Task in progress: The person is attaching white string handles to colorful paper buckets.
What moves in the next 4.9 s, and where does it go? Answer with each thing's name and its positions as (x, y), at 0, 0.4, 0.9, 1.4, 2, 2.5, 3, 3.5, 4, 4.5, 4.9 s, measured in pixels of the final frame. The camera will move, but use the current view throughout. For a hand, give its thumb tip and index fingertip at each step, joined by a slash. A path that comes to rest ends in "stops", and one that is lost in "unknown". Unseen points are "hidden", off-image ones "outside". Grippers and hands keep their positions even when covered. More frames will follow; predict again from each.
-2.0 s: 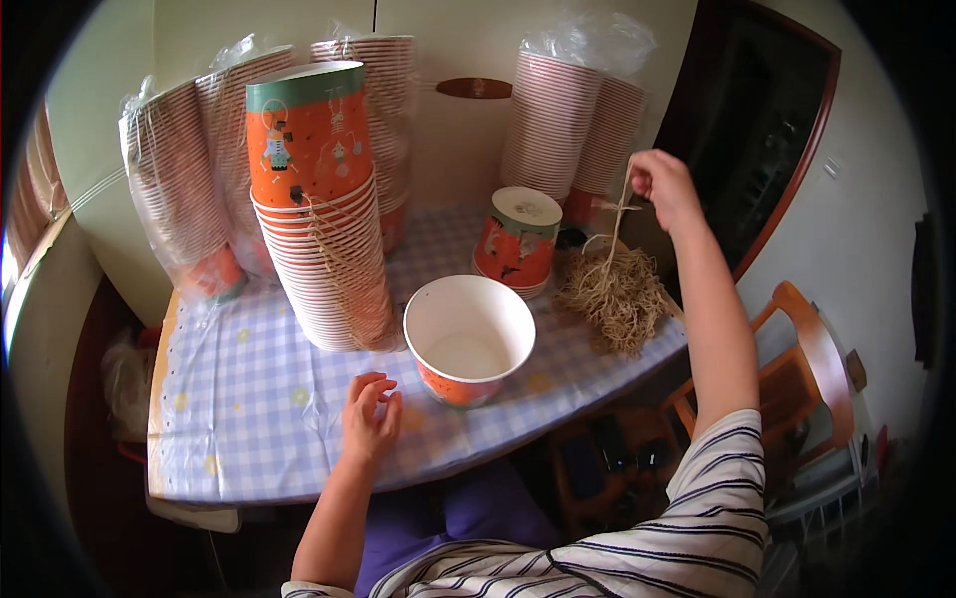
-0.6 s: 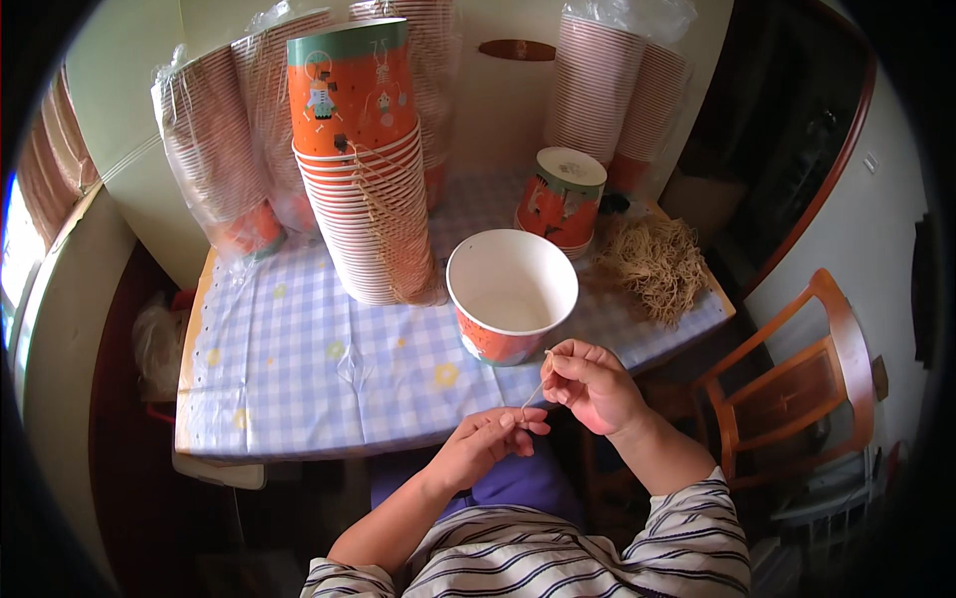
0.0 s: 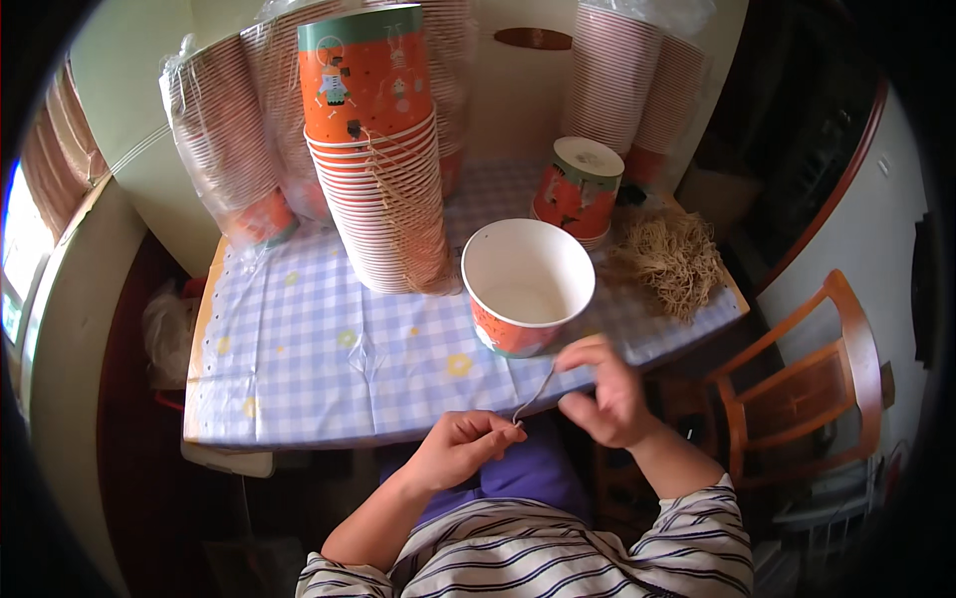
orange paper bucket with white interior: (526, 286) (526, 286) (526, 286) (526, 286) (526, 286) (526, 286) (521, 291) (517, 310) stops
piece of beige string: (535, 395) (553, 377) (553, 369) (554, 371) (556, 374) (518, 411) (538, 246) (475, 270) (562, 263) stops
left hand: (511, 429)/(521, 437) (503, 429)/(508, 435) (494, 416)/(506, 414) (500, 426)/(499, 424) (502, 428)/(504, 420) (500, 421)/(509, 414) (474, 236)/(468, 224) (451, 284)/(460, 290) (443, 278)/(449, 283) (451, 273)/(456, 277) (453, 279)/(459, 279)
right hand: (569, 397)/(570, 361) (516, 442)/(499, 416) (522, 417)/(520, 410) (519, 422)/(517, 415) (519, 426)/(521, 414) (531, 417)/(533, 408) (523, 249)/(527, 251) (483, 276)/(487, 276) (479, 272)/(478, 276) (474, 269)/(473, 274) (467, 273)/(464, 272)

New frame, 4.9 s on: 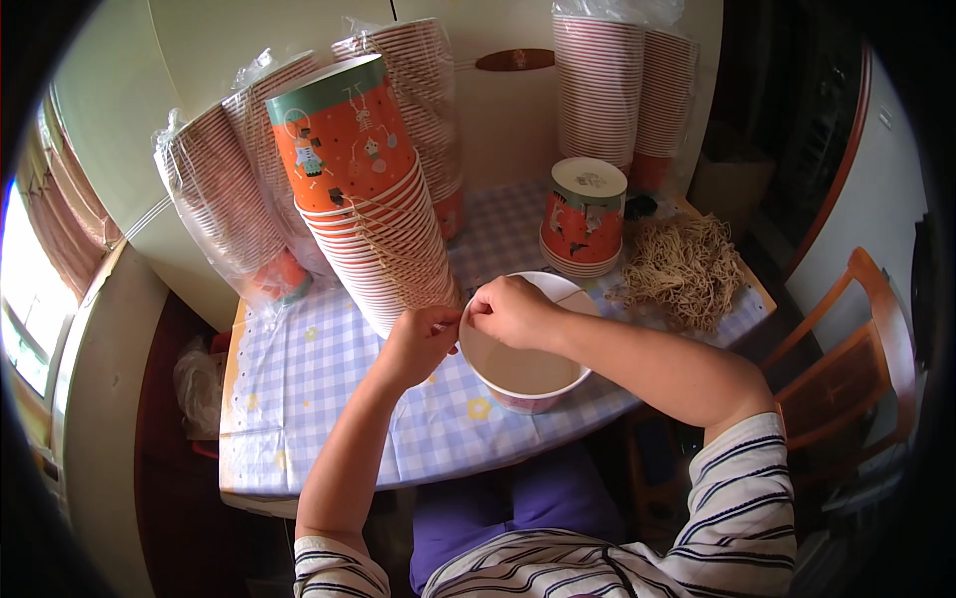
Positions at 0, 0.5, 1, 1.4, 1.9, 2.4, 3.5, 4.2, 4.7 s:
orange paper bucket with white interior: (527, 353) (533, 350) (523, 351) (516, 323) (513, 324) (510, 323) (484, 316) (492, 317) (493, 314)
piece of beige string: (568, 296) (489, 319) (477, 407) (481, 384) (485, 388) (487, 390) (481, 388) (486, 390) (484, 382)
left hand: (462, 326)/(468, 325) (450, 349)/(454, 352) (451, 408)/(455, 412) (466, 420)/(472, 420) (480, 426)/(472, 411) (481, 409)/(485, 386) (478, 400)/(481, 401) (474, 401)/(478, 400) (487, 412)/(477, 395)
right hand: (475, 318)/(473, 317) (510, 315)/(510, 314) (490, 459)/(482, 450) (494, 417)/(494, 412) (488, 416)/(492, 410) (504, 408)/(506, 402) (487, 398)/(477, 395) (496, 392)/(484, 392) (495, 383)/(485, 387)

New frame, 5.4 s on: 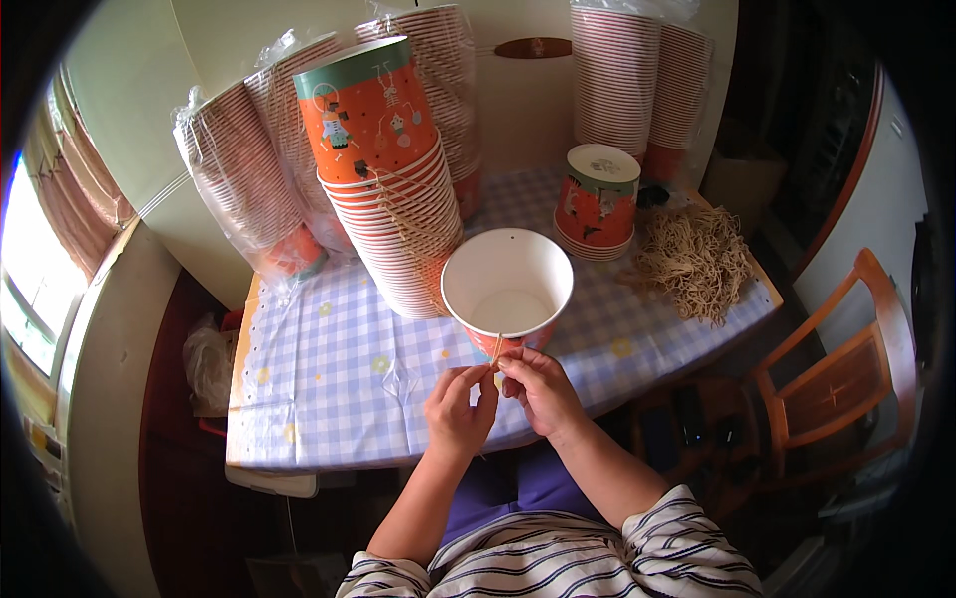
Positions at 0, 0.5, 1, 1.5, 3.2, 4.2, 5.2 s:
left hand: (487, 377)/(484, 366) (485, 376)/(487, 377) (480, 369)/(486, 370) (482, 368)/(487, 368) (478, 363)/(487, 364) (481, 369)/(485, 374) (485, 392)/(491, 392)
right hand: (504, 357)/(497, 360) (506, 355)/(492, 356) (513, 353)/(508, 357) (506, 359)/(500, 359) (508, 350)/(502, 354) (499, 359)/(497, 365) (499, 376)/(490, 379)

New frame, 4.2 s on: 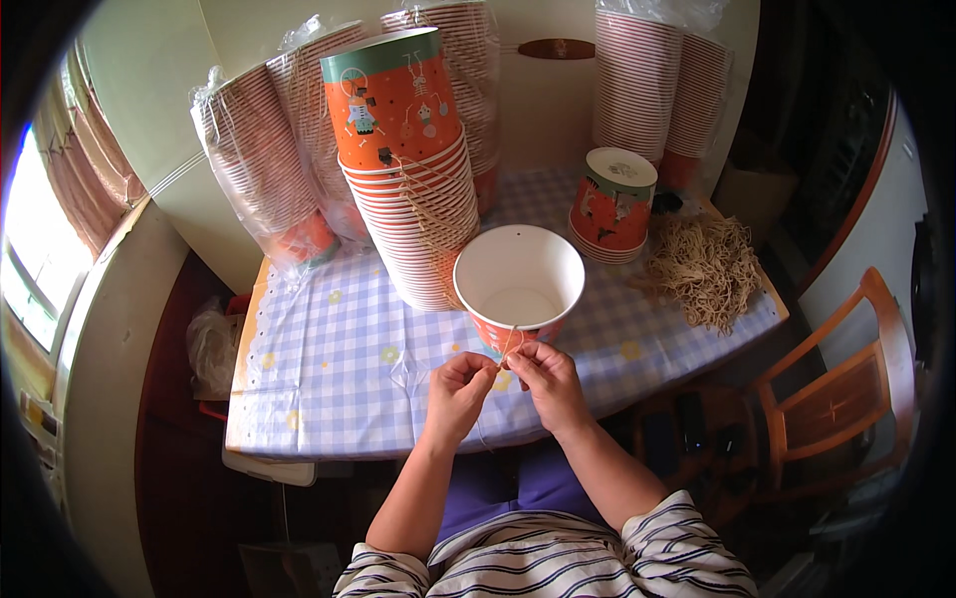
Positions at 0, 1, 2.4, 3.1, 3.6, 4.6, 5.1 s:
piece of beige string: (505, 353) (506, 359) (518, 341) (519, 392) (521, 363) (516, 337) (515, 338)
left hand: (492, 364)/(495, 369) (494, 387)/(499, 388) (516, 433)/(517, 428) (500, 334)/(506, 322) (508, 334)/(523, 314) stops
right hand: (511, 355)/(508, 361) (509, 372)/(500, 374) (520, 325)/(512, 336) (518, 336)/(504, 342) (518, 339)/(506, 345) (517, 346)/(505, 351) (513, 355)/(507, 353)

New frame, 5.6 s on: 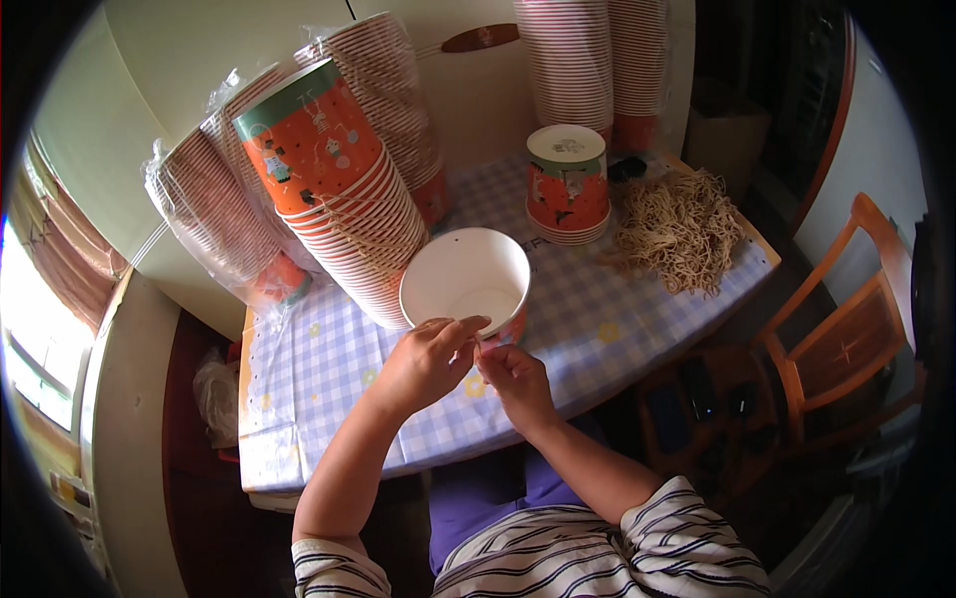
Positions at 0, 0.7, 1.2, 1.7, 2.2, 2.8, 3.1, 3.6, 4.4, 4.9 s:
orange paper bucket with white interior: (466, 286) (468, 285) (463, 287) (462, 294) (462, 298) (501, 289) stops
piece of beige string: (478, 344) (484, 352) (485, 350) (498, 374) (505, 385) (497, 446) (563, 341) (502, 417) (499, 432) (548, 376)
left hand: (470, 346)/(481, 319) (480, 355)/(490, 328) (477, 346)/(486, 321) (441, 388)/(431, 368) (499, 434)/(519, 434) (466, 470)/(481, 483) (491, 466)/(505, 478) (460, 439)/(502, 456) (490, 449)/(504, 460) (483, 453)/(496, 462)
right hand: (482, 358)/(478, 362) (481, 363)/(477, 368) (480, 362)/(478, 364) (492, 360)/(481, 360) (517, 346)/(509, 356) (590, 312)/(599, 311) (474, 504)/(449, 451) (512, 407)/(513, 404) (510, 446)/(479, 400) (498, 454)/(488, 447)

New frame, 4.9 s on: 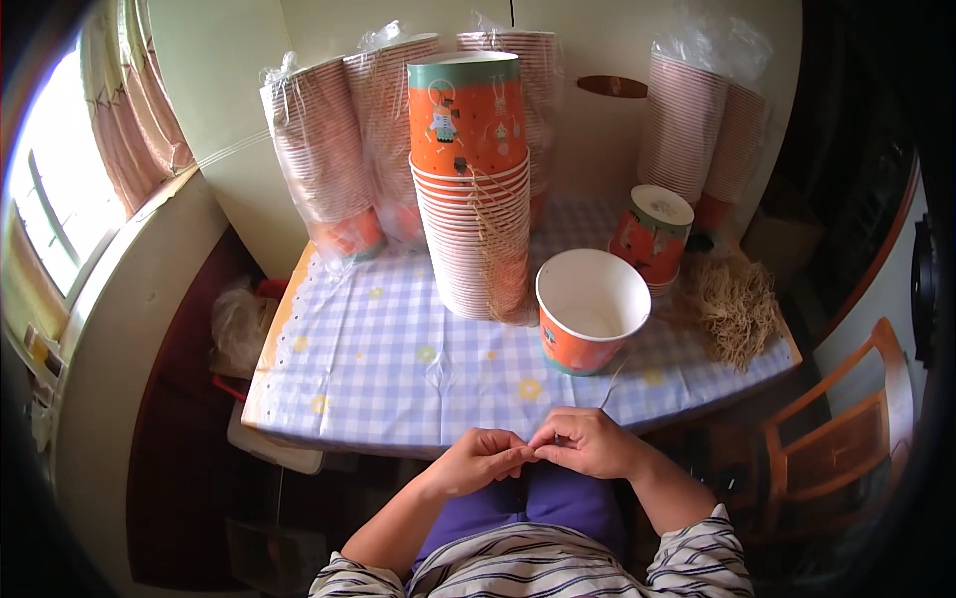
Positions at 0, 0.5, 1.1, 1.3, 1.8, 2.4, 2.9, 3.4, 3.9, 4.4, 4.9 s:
orange paper bucket with white interior: (590, 309) (590, 309) (590, 309) (590, 309) (585, 309) (595, 347) (595, 347) (595, 347) (596, 344) (599, 345) (582, 337)
piece of beige string: (608, 393) (609, 391) (541, 430) (551, 397) (576, 299) (551, 337) (544, 345) (542, 347) (535, 347) (542, 356) (545, 398)
left hand: (529, 449)/(534, 461) (532, 448)/(538, 454) (527, 443)/(529, 434) (533, 408)/(534, 404) (536, 273)/(533, 259) (529, 359)/(528, 344) (526, 359)/(521, 348) (526, 361)/(524, 351) (529, 358)/(528, 346) (520, 364)/(519, 367) (523, 415)/(530, 411)
right hand: (543, 453)/(536, 445) (547, 447)/(545, 440) (550, 434)/(552, 426) (558, 402)/(562, 395) (576, 297)/(579, 300) (561, 336)/(562, 338) (556, 340)/(556, 342) (554, 341)/(549, 344) (550, 343)/(547, 344) (553, 361)/(548, 343) (585, 407)/(579, 387)

